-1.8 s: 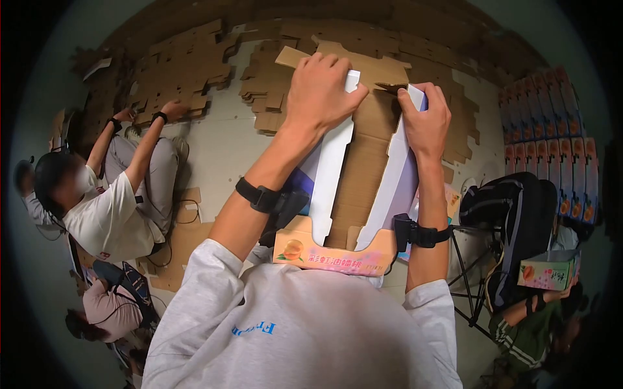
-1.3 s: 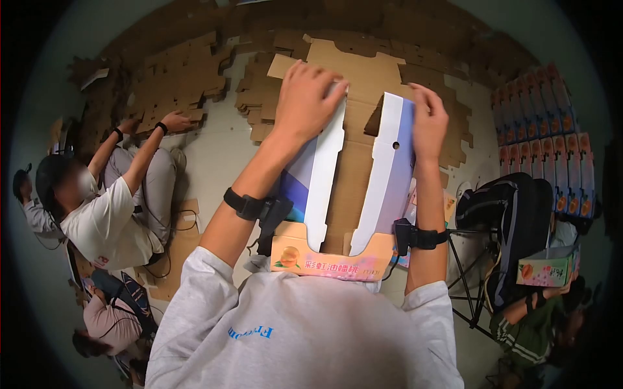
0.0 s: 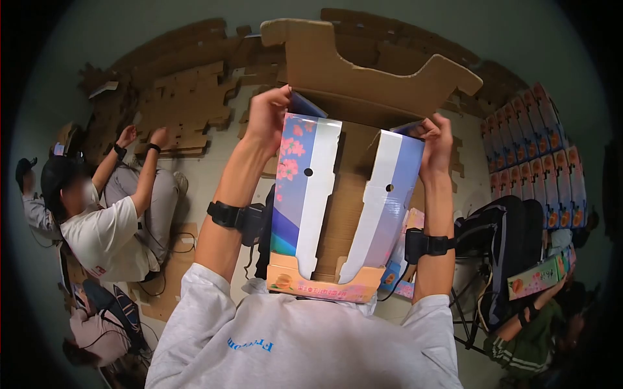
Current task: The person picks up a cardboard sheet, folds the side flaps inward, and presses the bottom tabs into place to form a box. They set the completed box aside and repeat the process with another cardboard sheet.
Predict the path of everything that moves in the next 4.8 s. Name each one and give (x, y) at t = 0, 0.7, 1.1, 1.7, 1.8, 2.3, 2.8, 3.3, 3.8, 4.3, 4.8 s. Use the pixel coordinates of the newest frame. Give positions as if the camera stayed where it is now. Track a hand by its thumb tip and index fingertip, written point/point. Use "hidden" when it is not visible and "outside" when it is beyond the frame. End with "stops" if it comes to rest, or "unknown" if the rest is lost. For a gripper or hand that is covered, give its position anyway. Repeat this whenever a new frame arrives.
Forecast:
left hand: (294, 94)/(300, 93) (309, 123)/(323, 120) (306, 120)/(316, 121) (331, 153)/(338, 141) (337, 173)/(345, 157) (331, 184)/(354, 165) (328, 187)/(358, 166) (332, 190)/(359, 169) (331, 189)/(359, 167) (327, 208)/(330, 198) (329, 197)/(340, 174)
right hand: (430, 117)/(421, 121) (412, 148)/(409, 150) (407, 148)/(400, 156) (411, 146)/(412, 141) (414, 150)/(413, 148) (401, 182)/(399, 169) (409, 185)/(407, 175) (406, 168)/(403, 181) (403, 169)/(407, 169) (349, 188)/(352, 179) (372, 194)/(376, 174)

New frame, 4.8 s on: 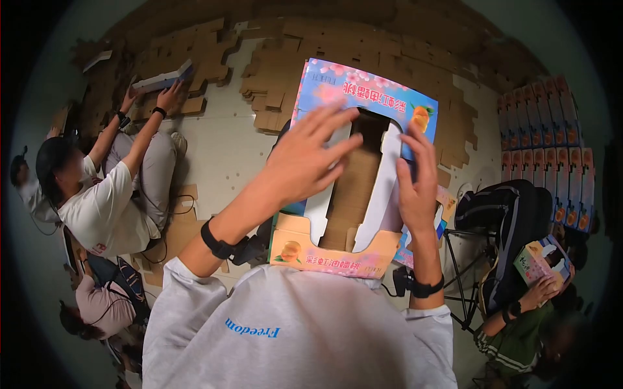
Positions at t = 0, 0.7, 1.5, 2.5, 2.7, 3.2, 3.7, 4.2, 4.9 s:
colorful peach-print cardboard box: (352, 171) (358, 168) (355, 170) (388, 175) (430, 185) (428, 227) (431, 211) (535, 244) (535, 244)
colorful peach-print cardboard box blank: hidden hidden hidden (340, 89) (340, 89) (340, 89) (340, 89) (340, 89) (354, 54)
left hand: (343, 163)/(357, 137) (325, 161)/(315, 109) (311, 166)/(295, 120) (318, 231)/(340, 201) (302, 191)/(316, 184) (299, 184)/(304, 180) (250, 136)/(251, 127) (253, 123)/(245, 121) (302, 47)/(295, 60)
right hand: (392, 163)/(398, 140) (379, 182)/(417, 153) (398, 184)/(421, 155) (347, 212)/(398, 176) (406, 211)/(446, 192) (409, 228)/(436, 228) (417, 192)/(416, 188) (392, 184)/(419, 175) (380, 182)/(392, 161)

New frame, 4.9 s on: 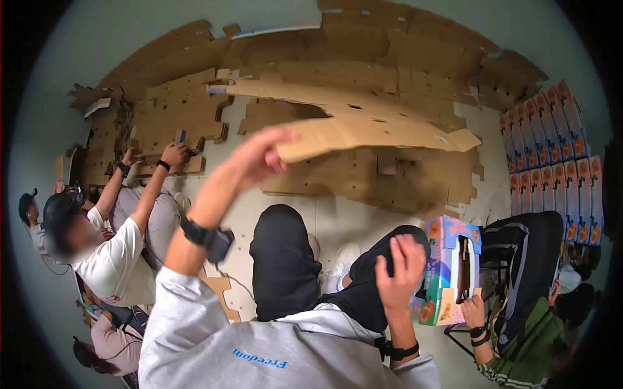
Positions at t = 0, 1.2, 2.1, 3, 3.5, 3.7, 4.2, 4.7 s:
colorful peach-print cardboard box blank: (350, 122) (351, 240) (352, 210) (341, 222) (340, 218) (337, 227) (364, 224) (363, 222)
left hand: (291, 132)/(285, 148) (266, 286)/(240, 253) (290, 289)/(300, 282) (279, 300)/(283, 276) (215, 296)/(202, 258) (220, 302)/(210, 260) (326, 332)/(325, 327) (286, 316)/(306, 313)
right hand: (383, 260)/(395, 241) (391, 323)/(390, 313) (427, 312)/(455, 293) (375, 311)/(381, 288) (374, 304)/(401, 279) (376, 304)/(400, 277) (377, 307)/(407, 269) (380, 305)/(420, 273)

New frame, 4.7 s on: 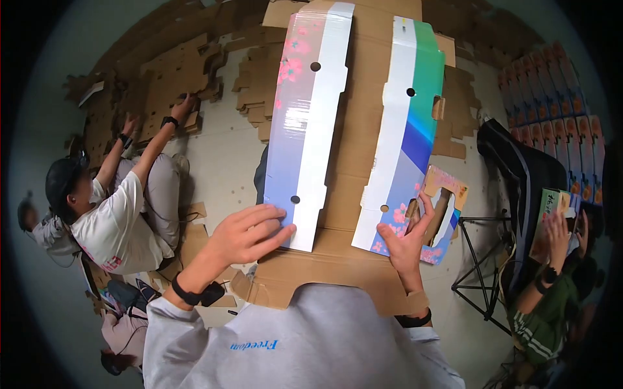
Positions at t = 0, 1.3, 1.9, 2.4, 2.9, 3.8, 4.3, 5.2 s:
colorful peach-print cardboard box blank: (355, 146) (356, 135) (358, 139) (359, 139) (357, 129) (351, 137) (354, 137) (347, 171)
left hand: (275, 232)/(295, 224) (301, 224)/(278, 177) (295, 217)/(260, 175) (276, 211)/(273, 181) (285, 185)/(282, 164) (284, 201)/(284, 189) (286, 176)/(293, 157) (329, 253)/(314, 247)
right hand: (378, 224)/(417, 189) (416, 192)/(420, 172) (424, 220)/(423, 197) (415, 212)/(415, 195) (409, 193)/(410, 179) (408, 200)/(409, 184) (409, 200)/(412, 184) (341, 251)/(351, 253)

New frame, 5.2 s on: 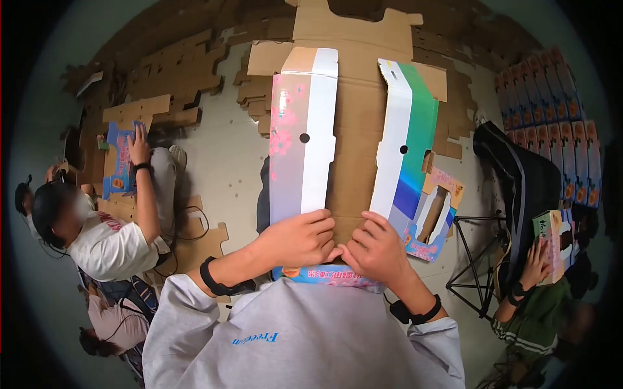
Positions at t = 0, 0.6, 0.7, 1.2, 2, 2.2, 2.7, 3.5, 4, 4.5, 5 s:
colorful peach-print cardboard box blank: (352, 165) (347, 180) (348, 181) (349, 171) (352, 169) (355, 166) (356, 162) (356, 187) (353, 189) (351, 184) (354, 183)
left hand: (333, 248)/(317, 242) (338, 98)/(325, 72) (333, 94)/(322, 71) (281, 77)/(279, 59) (273, 117)/(274, 92) (255, 104)/(262, 93) (298, 57)/(300, 26) (295, 88)/(319, 67) (301, 80)/(319, 79) (303, 82)/(322, 77) (306, 86)/(325, 80)
right hand: (345, 246)/(355, 248) (391, 100)/(394, 87) (394, 101)/(393, 94) (444, 125)/(440, 102) (431, 147)/(427, 131) (442, 130)/(430, 121) (422, 66)/(422, 57) (442, 121)/(430, 110) (442, 121)/(429, 108) (442, 116)/(431, 105) (442, 111)/(438, 100)

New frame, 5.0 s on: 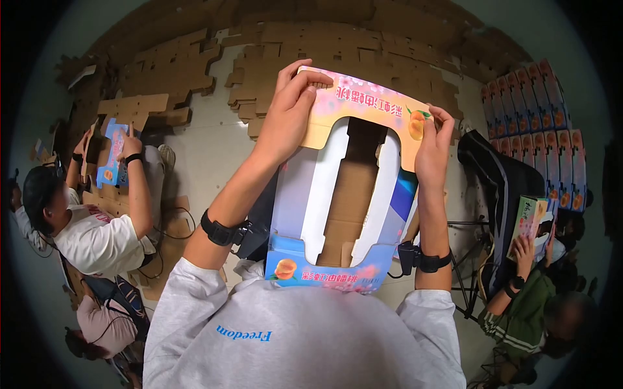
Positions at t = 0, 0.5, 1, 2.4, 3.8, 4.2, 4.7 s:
left hand: (311, 90)/(329, 86) (288, 136)/(294, 107) (296, 141)/(295, 116) (289, 138)/(285, 138) (354, 152)/(363, 121) (334, 204)/(324, 199) (322, 217)/(325, 206)
right hand: (432, 119)/(429, 109) (428, 119)/(433, 109) (419, 121)/(423, 105) (417, 124)/(421, 106) (384, 152)/(406, 119) (366, 198)/(390, 161) (370, 207)/(393, 167)

